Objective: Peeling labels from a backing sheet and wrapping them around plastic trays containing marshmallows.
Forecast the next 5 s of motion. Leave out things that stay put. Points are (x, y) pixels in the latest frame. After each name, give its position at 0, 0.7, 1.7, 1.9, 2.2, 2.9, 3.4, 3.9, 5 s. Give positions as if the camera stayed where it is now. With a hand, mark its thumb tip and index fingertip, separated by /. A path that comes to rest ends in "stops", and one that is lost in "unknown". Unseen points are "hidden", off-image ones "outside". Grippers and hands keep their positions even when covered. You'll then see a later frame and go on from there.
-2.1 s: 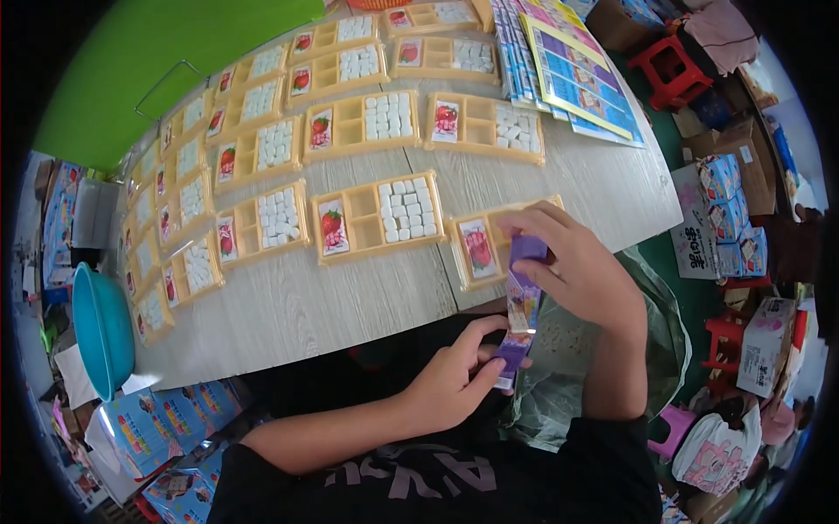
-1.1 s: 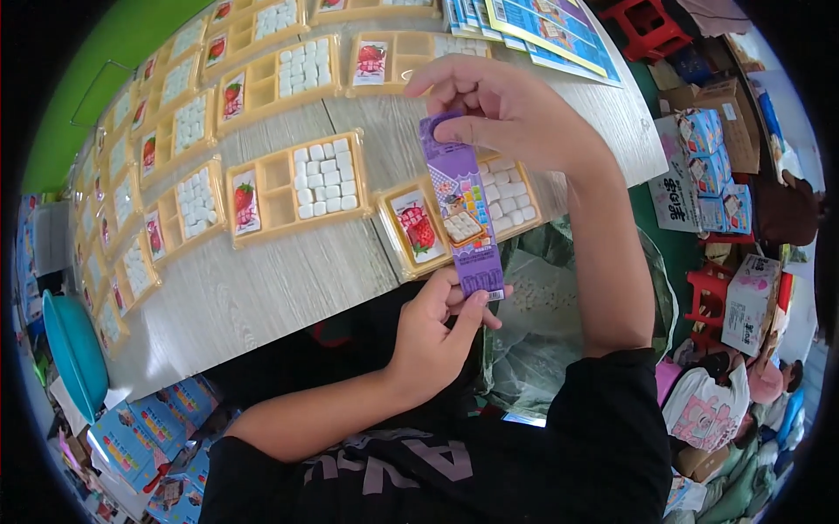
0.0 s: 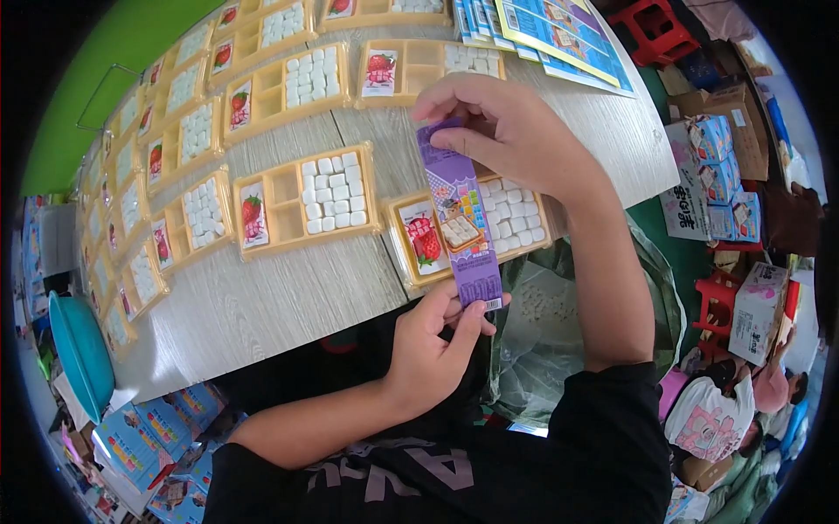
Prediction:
purple label strip: (461, 217) (451, 228) (451, 239) (454, 246) (448, 267) (413, 340) (375, 393) (374, 379) (321, 424)
yellow marshmallow tray: (469, 225) (469, 225) (469, 225) (469, 225) (458, 266) (425, 348) (390, 394) (374, 380) (325, 419)
left hand: (479, 306)/(484, 285) (470, 308)/(481, 295) (457, 317)/(464, 305) (406, 288)/(428, 284) (411, 275)/(435, 264) (394, 355)/(393, 322) (366, 402)/(347, 370) (351, 390)/(335, 367) (293, 439)/(272, 425)
right hand: (438, 141)/(419, 117) (424, 157)/(406, 125) (447, 180)/(436, 157) (447, 183)/(437, 158) (440, 207)/(428, 184) (428, 307)/(417, 276) (374, 411)/(356, 387) (352, 394)/(343, 380) (309, 379)/(289, 355)

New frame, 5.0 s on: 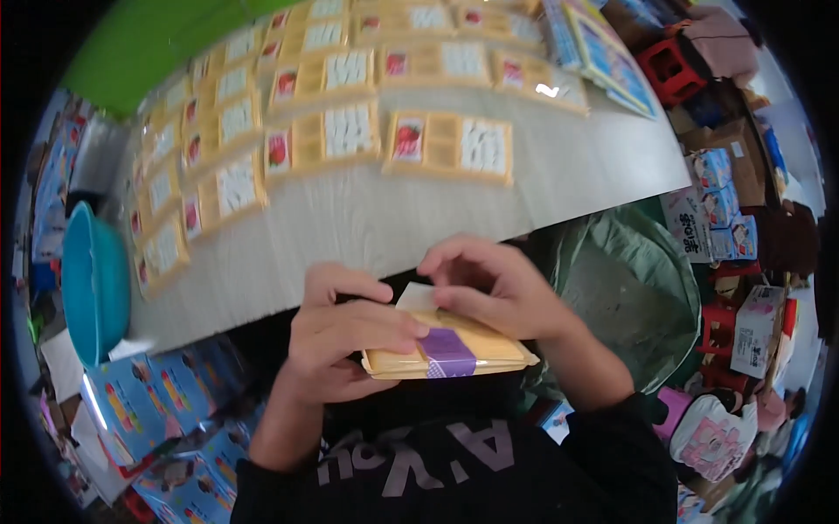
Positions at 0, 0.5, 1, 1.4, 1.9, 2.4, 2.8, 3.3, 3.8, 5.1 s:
purple label strip: (446, 351) (400, 334) (385, 330) (384, 336) (428, 282) (629, 160) stops
yellow marshmallow tray: (448, 347) (404, 334) (391, 331) (388, 336) (438, 284) (632, 166) stops
yellow backing sheet with labels: (606, 55) (606, 55) (606, 55) (606, 55) (606, 55) (606, 55) (606, 55) (600, 62) (599, 70) (459, 268)
purple label strip: hidden hidden hidden (607, 50) (607, 50) (607, 50) (607, 50) (596, 50) (596, 55) (447, 265)
left hand: (416, 367)/(407, 341) (381, 362)/(386, 355) (368, 359)/(373, 347) (376, 353)/(357, 346) (406, 285)/(393, 226) (461, 255)/(468, 217) (463, 261)/(471, 240) (468, 263)/(476, 238) (484, 242)/(484, 201) (323, 311)/(396, 275)
right hand: (436, 305)/(423, 276) (428, 332)/(407, 317) (422, 332)/(392, 322) (412, 357)/(385, 318) (470, 331)/(479, 271) (628, 202)/(654, 169) (644, 111)/(655, 104) (594, 64)/(618, 78) (617, 70)/(631, 72) (531, 211)/(494, 161)

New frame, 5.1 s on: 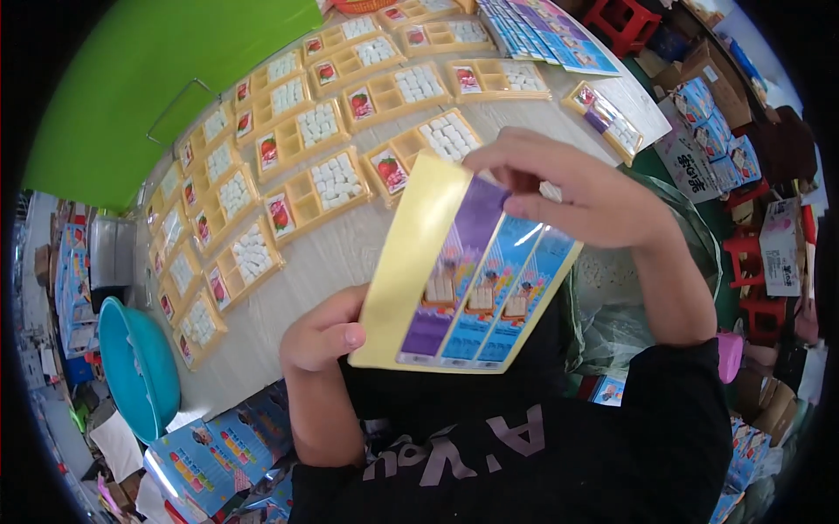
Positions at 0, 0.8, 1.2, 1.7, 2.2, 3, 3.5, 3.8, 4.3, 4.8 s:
yellow marshmallow tray: (422, 155) (422, 155) (422, 155) (422, 155) (422, 155) (422, 155) (422, 155) (422, 163) (431, 194) (432, 207)
yellow backing sheet with labels: (459, 272) (409, 313) (419, 306) (442, 298) (372, 118) (510, 50) (544, 28) (544, 28) (544, 28) (549, 38)
purple label strip: (448, 272) (402, 318) (412, 312) (437, 303) (643, 278) (678, 272) (657, 281) (621, 320) (598, 93) (564, 67)
left hand: (349, 337)/(411, 291) (360, 261)/(399, 265) (375, 252)/(409, 262) (401, 242)/(419, 252) (295, 49)/(302, 62) (532, 25)/(522, 8) (523, 51)/(509, 32) (431, 187)/(424, 158) (430, 238)/(432, 199) (430, 244)/(429, 200)
right hand: (511, 204)/(464, 169) (445, 261)/(393, 239) (454, 258)/(418, 241) (468, 251)/(445, 236) (685, 277)/(690, 274) (692, 272)/(695, 271) (693, 261)/(702, 252) (663, 274)/(675, 260) (601, 43)/(591, 40) (557, 33)/(547, 32)

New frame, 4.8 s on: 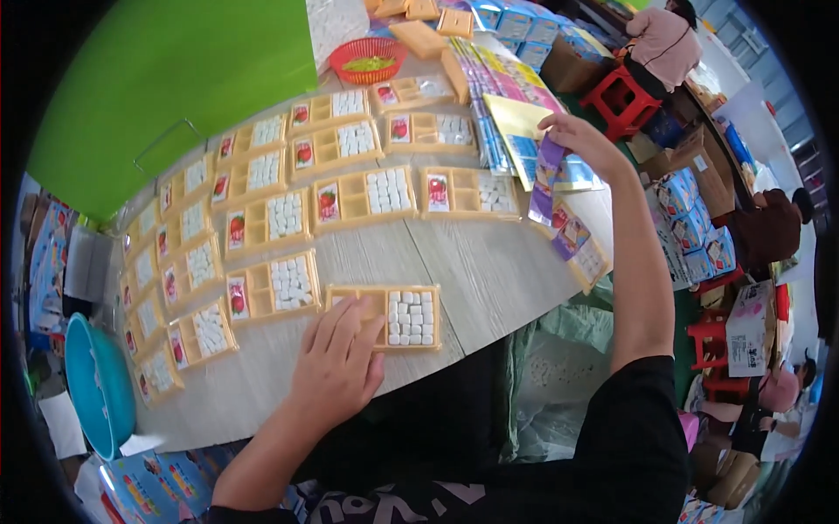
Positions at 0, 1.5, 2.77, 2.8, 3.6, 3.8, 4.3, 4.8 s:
yellow backing sheet with labels: (537, 141) (505, 263) (520, 261) (520, 261) (532, 265) (530, 263) (504, 228) (518, 270)
purple label strip: (545, 177) (486, 254) (501, 285) (501, 284) (503, 284) (500, 283) (465, 350) (496, 386)
left hand: (374, 355)/(379, 317) (498, 190)/(459, 142) (512, 198)/(503, 139) (512, 197)/(503, 138) (509, 202)/(502, 149) (507, 204)/(499, 153) (473, 179)/(460, 144) (485, 250)/(470, 206)
right hand: (548, 137)/(538, 133) (534, 240)/(535, 221) (526, 336)/(522, 328) (524, 336)/(520, 328) (513, 345)/(508, 341) (509, 347)/(503, 342) (494, 406)/(486, 416) (536, 410)/(541, 422)

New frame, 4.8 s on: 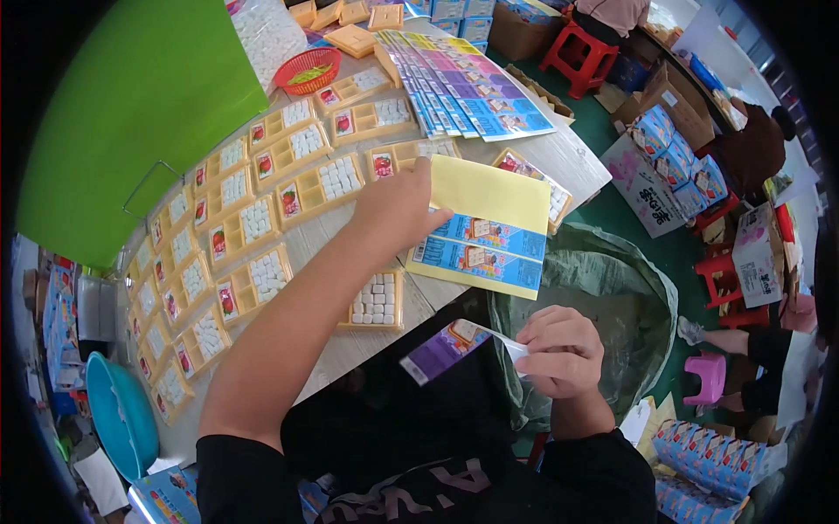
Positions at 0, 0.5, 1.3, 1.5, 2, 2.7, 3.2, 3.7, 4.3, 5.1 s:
yellow backing sheet with labels: (482, 227) (478, 242) (479, 116) (479, 114) (505, 113) (468, 106) (474, 107) (469, 101) (463, 90) (406, 88)
purple label strip: (463, 334) (490, 312) (504, 307) (501, 304) (504, 300) (567, 271) (595, 153) (529, 133) (531, 127) (562, 138)
stack of colorful label sheets: (459, 86) (459, 86) (459, 86) (459, 86) (459, 86) (459, 86) (459, 86) (458, 85) (453, 86) (405, 86)
left hand: (443, 213)/(421, 177) (455, 213)/(476, 163) (464, 59)/(457, 54) (456, 66)/(447, 45) (490, 119)/(487, 103) (451, 103)/(398, 61) (456, 106)/(401, 69) (456, 104)/(406, 65) (442, 77)/(407, 64) (376, 77)/(363, 82)
right hand: (511, 354)/(516, 365) (522, 345)/(521, 356) (533, 336)/(538, 343) (524, 338)/(531, 338) (534, 325)/(540, 323) (592, 262)/(597, 264) (555, 112)/(552, 123) (518, 102)/(530, 119) (519, 102)/(512, 108) (536, 109)/(529, 115)

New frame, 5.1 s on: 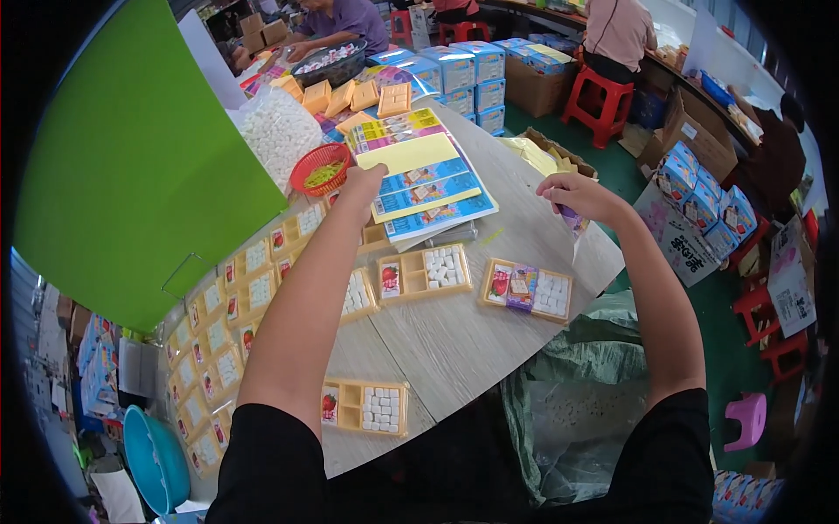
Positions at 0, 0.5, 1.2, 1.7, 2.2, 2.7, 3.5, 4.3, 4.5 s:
yellow marshmallow tray: (363, 406) (363, 406) (363, 406) (363, 406) (363, 406) (363, 406) (364, 412) (352, 479) (352, 491)
purple label strip: (574, 220) (559, 232) (347, 439) (355, 439) (351, 398) (357, 397) (362, 405) (352, 477) (352, 487)
left hand: (386, 170)/(377, 173) (353, 204)/(325, 182) (368, 465)/(340, 418) (362, 478)/(327, 442) (349, 446)/(353, 434) (355, 446)/(361, 432) (358, 449)/(362, 438) (330, 485)/(350, 466) (338, 490)/(348, 471)
right hand: (544, 193)/(539, 199) (561, 187)/(541, 173) (326, 429)/(294, 402) (353, 393)/(330, 359) (350, 350)/(334, 329) (360, 347)/(347, 331) (376, 389)/(357, 343) (348, 470)/(320, 433) (346, 482)/(317, 444)

